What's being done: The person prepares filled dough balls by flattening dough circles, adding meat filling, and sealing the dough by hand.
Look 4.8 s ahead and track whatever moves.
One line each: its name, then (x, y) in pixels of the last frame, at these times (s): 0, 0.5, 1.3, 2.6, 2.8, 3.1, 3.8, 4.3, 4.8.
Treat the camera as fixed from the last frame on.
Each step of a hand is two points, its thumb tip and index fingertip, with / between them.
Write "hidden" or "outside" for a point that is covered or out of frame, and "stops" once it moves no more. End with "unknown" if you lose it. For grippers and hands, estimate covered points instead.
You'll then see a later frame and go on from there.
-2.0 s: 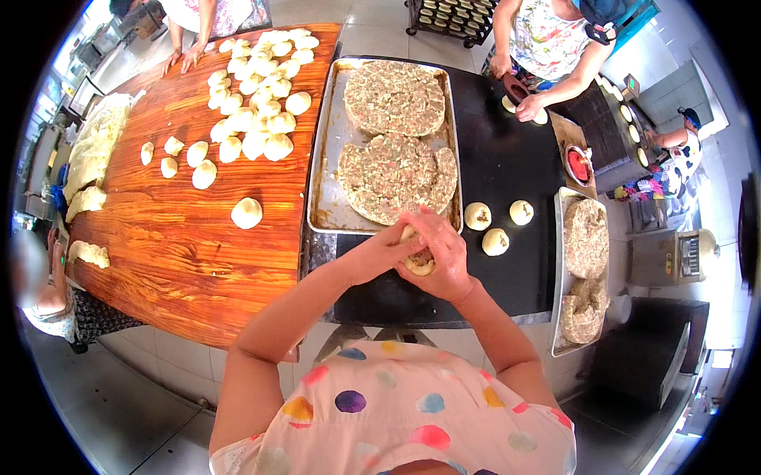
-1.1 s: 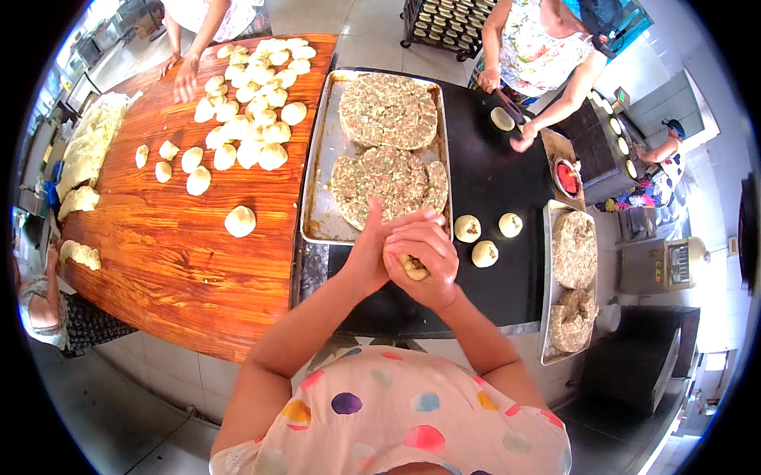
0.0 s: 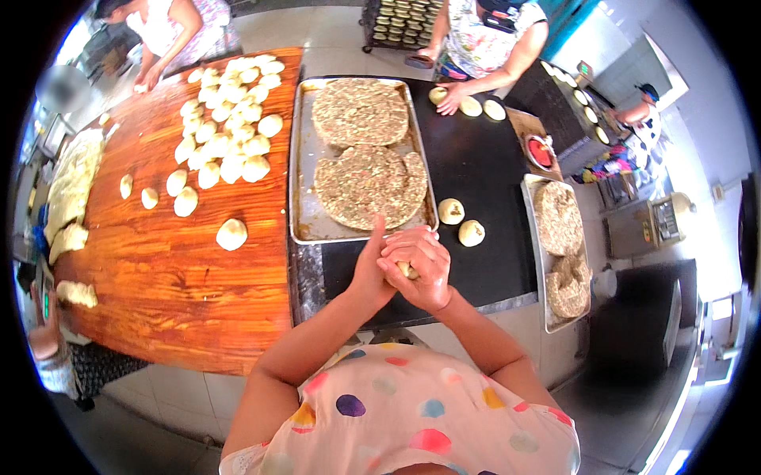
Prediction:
meat-filled dough ball: (404, 268) (425, 283) (472, 249) (483, 242) (521, 193) (498, 168) stops
round dough ball: (231, 234) (231, 234) (231, 234) (231, 234) (231, 234) (231, 234) (230, 236) (398, 286) (400, 303)
left hand: (375, 220)/(419, 221) (414, 235)/(444, 240) (456, 215)/(481, 223) (464, 215)/(478, 230) (392, 229)/(393, 231) (224, 257)/(221, 259) (225, 232)/(215, 239) (391, 288)/(384, 277) (356, 299)/(359, 299)
right hand: (384, 261)/(390, 256) (407, 276)/(419, 265) (481, 237)/(484, 223) (502, 217)/(491, 221) (542, 181)/(527, 178) (507, 192)/(513, 181) (431, 257)/(435, 248) (451, 284)/(450, 277) (403, 276)/(422, 261)

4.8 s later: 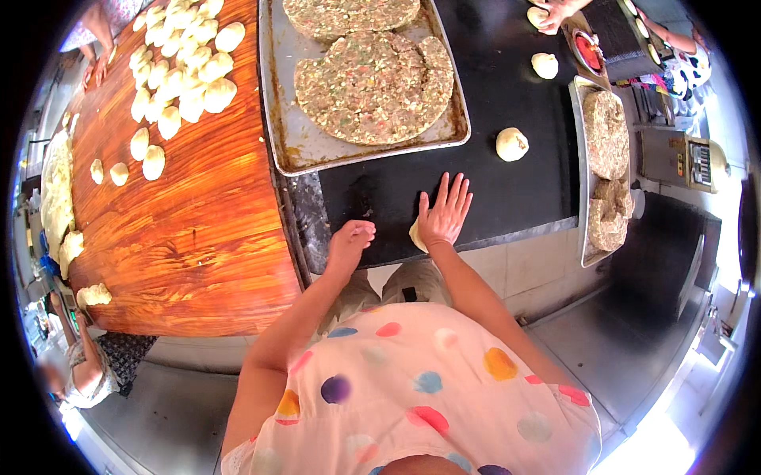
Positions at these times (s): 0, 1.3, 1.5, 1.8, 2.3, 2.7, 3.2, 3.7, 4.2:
round dough ball: (423, 234) (440, 229) (439, 227) (431, 228) (305, 209) (276, 247) (282, 254) (264, 170) (393, 122)
portion of meat filling: hidden hidden hidden hidden hidden hidden (317, 71) (291, 122) (395, 119)
left hand: (369, 229)/(373, 227) (423, 258)/(422, 223) (420, 253)/(420, 220) (403, 228)/(401, 227) (304, 198)/(322, 189) (288, 236)/(301, 223) (297, 244)/(307, 230) (256, 152)/(289, 130) (360, 100)/(385, 93)
right hand: (425, 193)/(449, 174) (446, 201)/(460, 183) (443, 214)/(457, 202) (433, 228)/(442, 220) (315, 71)/(319, 58) (294, 83)/(308, 70) (298, 76)/(313, 68) (280, 130)/(275, 92) (454, 102)/(421, 82)

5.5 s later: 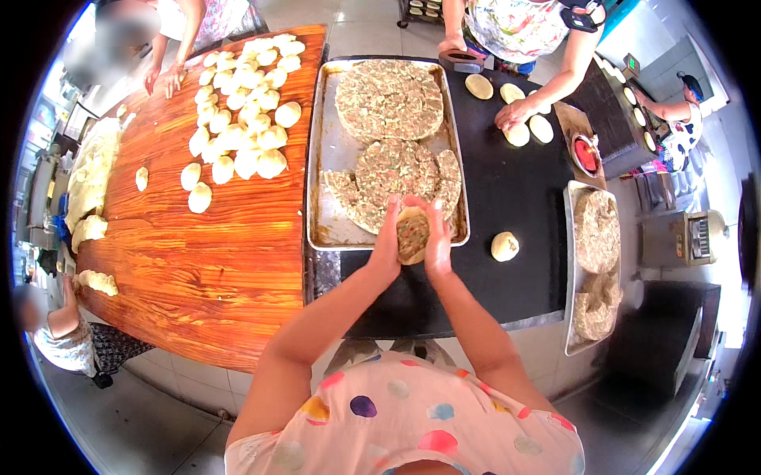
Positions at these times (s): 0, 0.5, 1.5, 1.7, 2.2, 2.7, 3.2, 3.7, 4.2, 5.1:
round dough ball: (411, 235) (421, 223) (392, 225) (379, 228) (389, 236) (378, 242) (388, 251) (402, 246) (409, 246) (414, 257)
portion of meat filling: (411, 236) (423, 222) hidden hidden (390, 236) (379, 235) (390, 239) (403, 243) (410, 241) (415, 253)
left hand: (386, 199)/(417, 208) (377, 187)/(417, 199) (376, 203)/(388, 198) (353, 199)/(380, 200) (354, 194)/(386, 198) (359, 199)/(386, 209) (374, 223)/(391, 217) (386, 216)/(402, 215) (387, 204)/(413, 212) (398, 234)/(414, 230)
right hand: (437, 202)/(414, 200) (457, 205)/(434, 197) (396, 210)/(394, 199) (384, 219)/(382, 203) (411, 211)/(397, 208) (399, 220)/(387, 205) (399, 227)/(396, 220) (412, 221)/(403, 219) (445, 216)/(402, 217) (447, 238)/(411, 230)

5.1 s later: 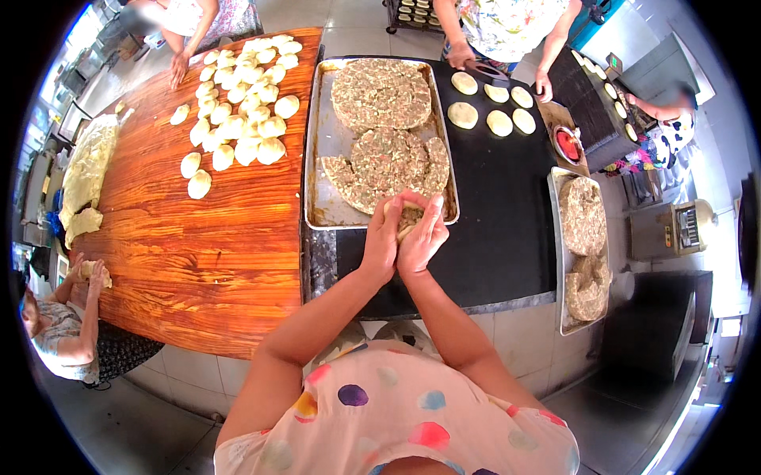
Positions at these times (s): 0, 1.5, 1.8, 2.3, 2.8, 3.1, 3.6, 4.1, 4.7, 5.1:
round dough ball: (409, 221) (418, 249) (417, 260) (400, 245) (390, 246) (412, 243) (421, 219) (423, 221) (413, 233) (405, 225)
portion of meat filling: (410, 217) (424, 232) (418, 235) (407, 241) (396, 246) (417, 241) hidden hidden hidden hidden
left hand: (394, 199)/(408, 198) (414, 217)/(434, 198) (359, 191)/(405, 158) (351, 197)/(405, 189) (354, 199)/(410, 193) (374, 188)/(427, 181) (388, 180)/(425, 173) (390, 170)/(437, 176) (398, 175)/(439, 184) (389, 200)/(407, 204)
right hand: (440, 198)/(406, 196) (428, 240)/(421, 200) (389, 251)/(399, 236) (371, 257)/(387, 222) (369, 240)/(380, 227) (386, 238)/(396, 225) (400, 208)/(417, 201) (400, 206)/(412, 197) (400, 215)/(395, 193) (406, 210)/(405, 185)

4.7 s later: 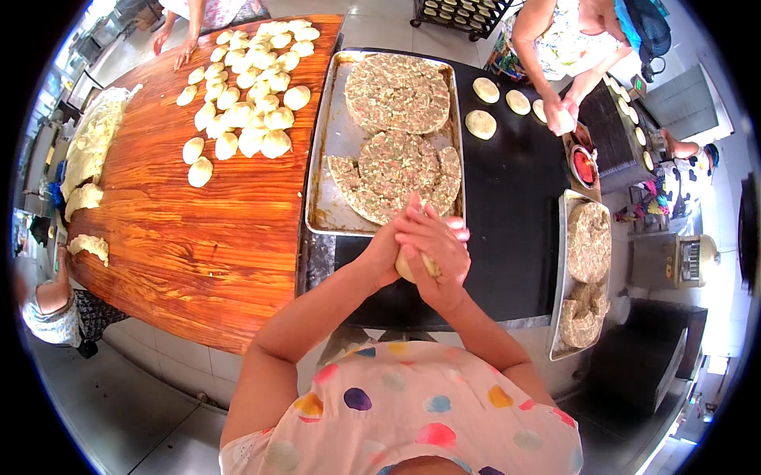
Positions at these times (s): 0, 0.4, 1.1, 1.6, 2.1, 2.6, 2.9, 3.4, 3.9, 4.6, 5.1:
round dough ball: (415, 262) (408, 248) (470, 244) (523, 185) stops
pale dough piece: (275, 144) (275, 144) (275, 144) (275, 144) (275, 144) (270, 145) (272, 140) (424, 266) (469, 284) (473, 277) (476, 276)
pale dough piece: (250, 141) (250, 141) (250, 141) (250, 141) (250, 141) (253, 147) (258, 149) (400, 273) (415, 277) stops
pale dough piece: (226, 146) (226, 146) (226, 146) (226, 146) (237, 146) (242, 138) (237, 154) (360, 276) (370, 278) stops
left hand: (407, 196)/(449, 210) (395, 216)/(413, 221) (461, 210)/(476, 220) (293, 201)/(297, 199) (229, 142)/(222, 155) (249, 128)/(248, 135) (241, 144)/(249, 144) (369, 273)/(373, 267) (357, 273)/(345, 255) (388, 295)/(386, 287) (399, 295)/(400, 291)
right hand: (404, 243)/(402, 219) (411, 236)/(413, 209) (492, 225)/(478, 226) (519, 188)/(525, 178) (297, 148)/(313, 139) (271, 140)/(286, 144) (279, 137)/(280, 134) (423, 262)/(422, 258) (474, 257)/(485, 251) (471, 235)/(491, 225) (467, 263)/(488, 251)

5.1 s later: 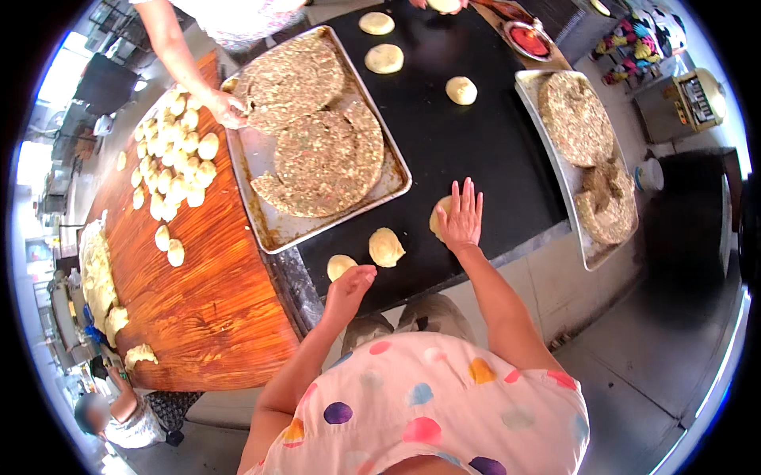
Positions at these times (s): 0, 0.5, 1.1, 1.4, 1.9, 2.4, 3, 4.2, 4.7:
pale dough piece: (448, 218) (458, 217) (346, 251) (266, 279) (237, 289) (242, 266) (270, 221) (348, 238) (329, 237)
portion of meat filling: hidden hidden hidden hidden hidden (269, 174) (290, 209) (358, 233) (339, 231)
left hand: (371, 277)/(373, 271) (388, 259)/(394, 257) (358, 246)/(367, 229) (271, 272)/(281, 258) (245, 282)/(256, 269) (245, 256)/(259, 246) (265, 206)/(285, 192) (335, 214)/(343, 204) (319, 198)/(346, 202)
right hand: (440, 206)/(456, 182) (463, 212)/(474, 208) (365, 259)/(365, 232) (268, 186)/(267, 172) (282, 193)/(286, 183) (259, 178)/(273, 166) (303, 194)/(310, 159) (355, 200)/(350, 197) (336, 200)/(331, 203)

